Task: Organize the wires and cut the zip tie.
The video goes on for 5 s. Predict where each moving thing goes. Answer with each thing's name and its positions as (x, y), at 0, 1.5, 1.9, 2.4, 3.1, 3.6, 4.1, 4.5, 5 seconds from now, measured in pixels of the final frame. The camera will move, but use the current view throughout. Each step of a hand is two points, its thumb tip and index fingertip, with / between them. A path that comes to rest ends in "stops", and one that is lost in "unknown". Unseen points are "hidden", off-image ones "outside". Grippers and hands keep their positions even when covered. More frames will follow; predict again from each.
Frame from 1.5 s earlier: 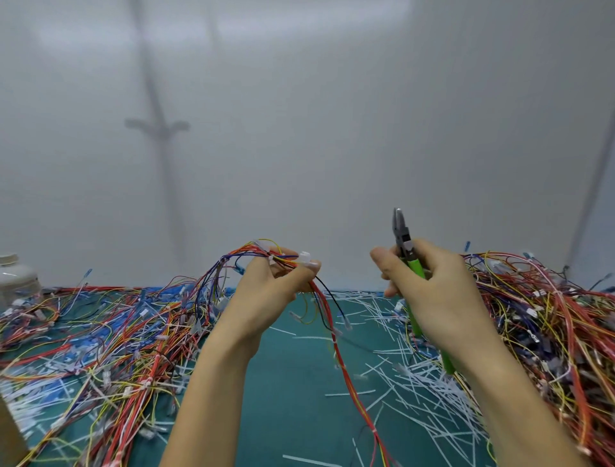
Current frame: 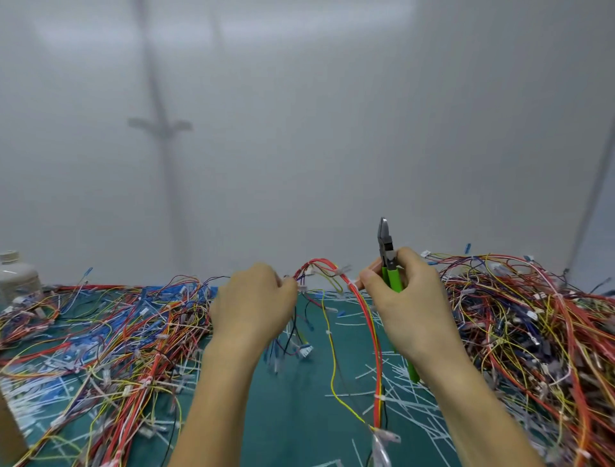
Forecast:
multicolored wire harness: (312, 263) (298, 249) (306, 250) (309, 249) (308, 250) (289, 252) (275, 245) (273, 240) (258, 231)
green-handled cutting pliers: (393, 277) (373, 308) (383, 303) (379, 313) (377, 325) (397, 302) (389, 294) (398, 280) (370, 325)
left hand: (283, 276)/(277, 295) (314, 254)/(323, 255) (326, 259)/(335, 256) (329, 262)/(343, 259) (326, 267)/(340, 261) (306, 257)/(308, 253) (311, 259)/(290, 233) (336, 306)/(301, 226) (318, 274)/(262, 218)
right hand: (362, 266)/(372, 276) (343, 272)/(348, 321) (356, 275)/(372, 319) (344, 279)/(355, 322) (340, 279)/(353, 330) (364, 254)/(358, 294) (350, 298)/(354, 299) (360, 273)/(365, 278) (343, 278)/(352, 332)

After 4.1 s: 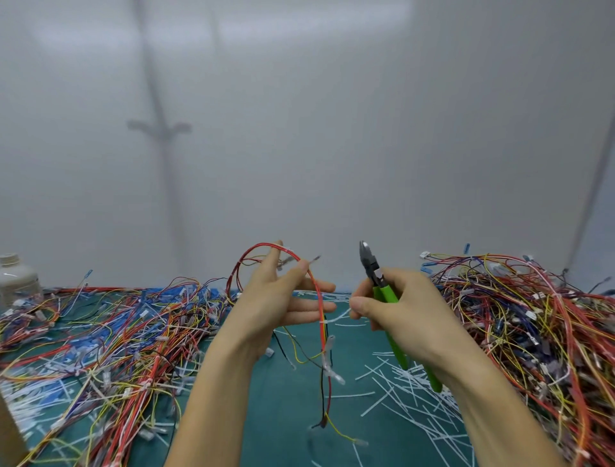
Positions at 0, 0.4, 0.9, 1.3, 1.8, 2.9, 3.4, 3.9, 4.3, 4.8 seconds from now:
multicolored wire harness: (274, 246) (272, 242) (257, 233) (262, 231) (264, 229) (272, 245) (282, 264) (291, 272) (317, 257) (382, 296)
green-handled cutting pliers: (387, 295) (394, 281) (366, 327) (359, 329) (366, 330) (376, 328) (413, 384) (405, 384) (395, 393) (395, 393)
left hand: (310, 261)/(289, 235) (335, 307)/(300, 228) (316, 276)/(261, 220) (322, 270)/(266, 215) (322, 269)/(265, 213) (268, 226)/(294, 249) (302, 263)/(300, 263) (284, 246)/(305, 271) (322, 257)/(334, 280) (372, 349)/(381, 348)
right hand: (349, 299)/(352, 300) (359, 274)/(363, 279) (341, 279)/(351, 333) (339, 277)/(346, 336) (343, 272)/(348, 334) (348, 320)/(378, 346) (362, 362)/(381, 353) (356, 368)/(375, 355) (365, 299)/(348, 302) (372, 263)/(355, 278)

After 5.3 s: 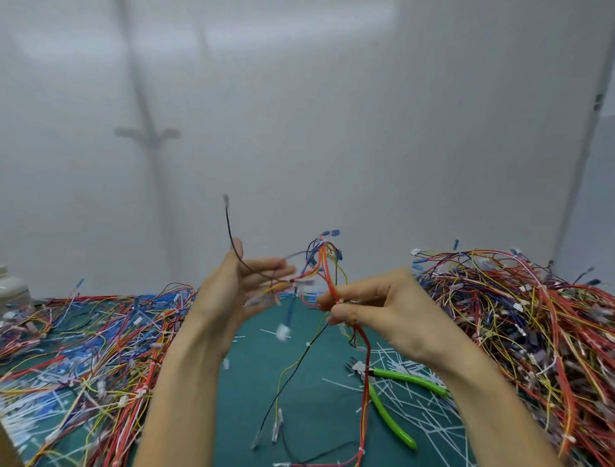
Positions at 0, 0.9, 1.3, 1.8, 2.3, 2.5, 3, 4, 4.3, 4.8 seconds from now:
multicolored wire harness: (334, 294) (354, 274) (388, 267) (409, 265) (405, 261) (397, 256) (351, 256) (328, 255) (324, 244) (282, 250)
left hand: (245, 238)/(284, 265) (338, 259)/(338, 254) (322, 281)/(318, 255) (326, 302)/(336, 286) (327, 297)/(324, 274) (365, 327)/(355, 294) (351, 274)/(330, 243) (328, 255)/(339, 250) (337, 263)/(324, 254) (280, 249)/(278, 245)
right hand: (329, 307)/(317, 299) (345, 260)/(341, 261) (393, 235)/(382, 231) (423, 227)/(415, 223) (420, 228)/(412, 223) (404, 230)/(397, 225) (372, 247)/(362, 227) (333, 275)/(335, 275) (334, 271)/(336, 271) (317, 327)/(312, 314)

